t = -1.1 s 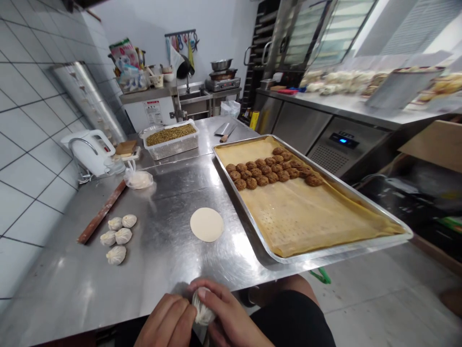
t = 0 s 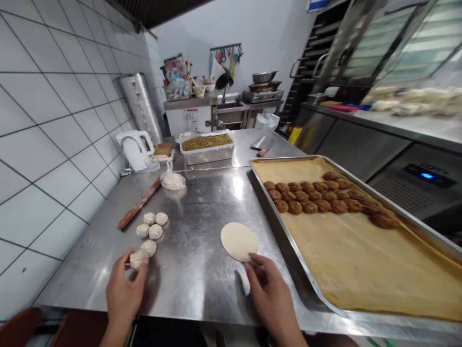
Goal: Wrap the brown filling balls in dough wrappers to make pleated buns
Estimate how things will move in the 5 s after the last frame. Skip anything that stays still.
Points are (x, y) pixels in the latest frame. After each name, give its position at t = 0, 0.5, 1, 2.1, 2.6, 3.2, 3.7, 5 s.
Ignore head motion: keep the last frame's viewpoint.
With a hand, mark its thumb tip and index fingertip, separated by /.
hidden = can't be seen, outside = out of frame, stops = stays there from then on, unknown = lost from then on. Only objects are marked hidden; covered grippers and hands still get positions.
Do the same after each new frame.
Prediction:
pleated white bun: (138, 258) (137, 248) stops
round dough wrapper: (239, 241) (227, 252) (214, 279) (214, 286) (214, 293) (219, 310) (215, 310) (219, 309)
left hand: (145, 260)/(135, 250) (129, 256)/(127, 255) (226, 304)/(224, 295) (226, 304)/(226, 313) (222, 302)/(221, 313) (217, 296)/(218, 290) (217, 300)/(214, 290) (215, 302)/(215, 287)
right hand: (246, 264)/(248, 256) (235, 244)/(237, 241) (229, 294)/(224, 283) (229, 309)/(223, 298) (230, 301)/(224, 294) (233, 304)/(222, 296) (229, 299)/(225, 299) (228, 288)/(226, 298)

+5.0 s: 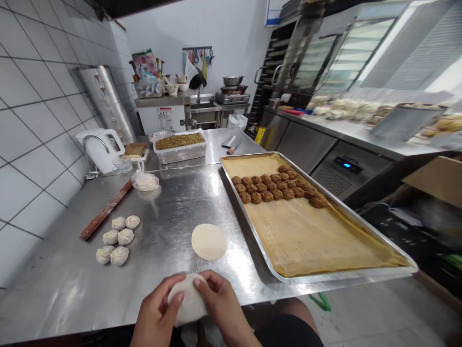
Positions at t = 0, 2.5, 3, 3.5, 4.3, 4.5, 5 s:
round dough wrapper: (187, 298) hidden hidden (192, 289) (177, 267) (177, 280) (179, 281)
brown filling ball: (318, 201) (349, 216) (357, 222) (208, 250) (181, 275) (178, 273) (178, 278)
left hand: (182, 292)/(184, 278) (359, 223)/(347, 209) (365, 232)/(362, 218) (208, 258)/(204, 235) (184, 289)/(179, 268) (166, 268)/(175, 260) (176, 267)/(181, 268)

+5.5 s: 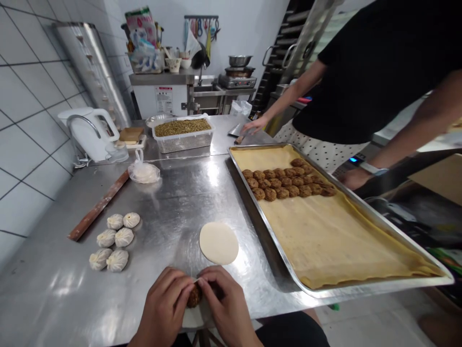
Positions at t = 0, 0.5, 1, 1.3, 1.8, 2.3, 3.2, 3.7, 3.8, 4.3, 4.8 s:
brown filling ball: (193, 295) (191, 299) (191, 298) (191, 299) (192, 300) (192, 303) stops
left hand: (187, 286)/(196, 284) (186, 288)/(195, 278) (186, 289)/(195, 282) (187, 290)/(197, 280) (185, 291)/(194, 288) (188, 294)/(197, 284) (185, 300)/(195, 294) (186, 302)/(196, 287) (185, 303)/(195, 293) (183, 302)/(192, 294) (182, 300)/(191, 295)
right hand: (201, 278)/(197, 284) (198, 281)/(190, 287) (199, 289)/(189, 284) (200, 289)/(189, 286) (200, 289)/(192, 288) (201, 289)/(193, 291) (200, 295)/(193, 295) (198, 301)/(189, 293) (196, 307)/(188, 292) (197, 298)/(189, 296) (196, 293)/(188, 297)

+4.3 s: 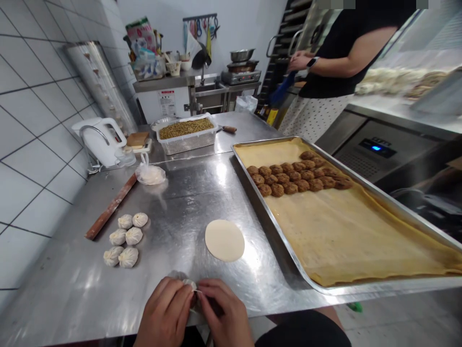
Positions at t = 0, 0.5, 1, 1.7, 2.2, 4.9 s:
round dough wrapper: (193, 301) (193, 303) (194, 312) (198, 301) outside outside
brown filling ball: (193, 301) (194, 298) hidden hidden (206, 342) hidden
left hand: (187, 296)/(196, 288) (187, 293)/(196, 289) (189, 296)/(199, 284) (190, 298)/(197, 300) (198, 334)/(207, 338) outside
right hand: (201, 292)/(194, 290) (201, 288)/(193, 291) (201, 294)/(191, 289) (212, 281)/(198, 280) (204, 301)/(194, 312) (217, 307)/outside

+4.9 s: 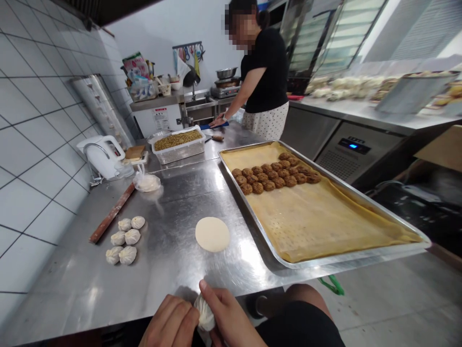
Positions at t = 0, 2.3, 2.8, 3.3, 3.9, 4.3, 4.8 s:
round dough wrapper: (204, 312) hidden hidden (151, 222) stops
round dough wrapper: (212, 233) hidden hidden (194, 265) (192, 268) (193, 267) (204, 277)

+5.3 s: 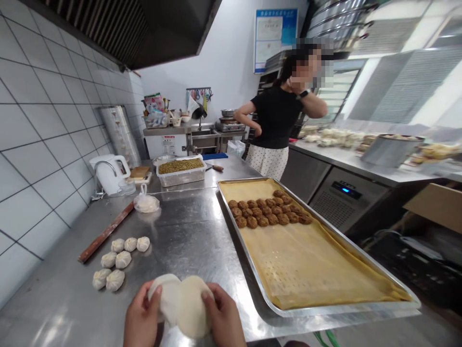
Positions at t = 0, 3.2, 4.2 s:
round dough wrapper: (193, 306) (232, 279) (232, 279)
brown filling ball: (241, 222) (243, 224) (241, 248)
left hand: (164, 285)/(161, 284) (250, 231)/(256, 225) (257, 252)/(251, 235)

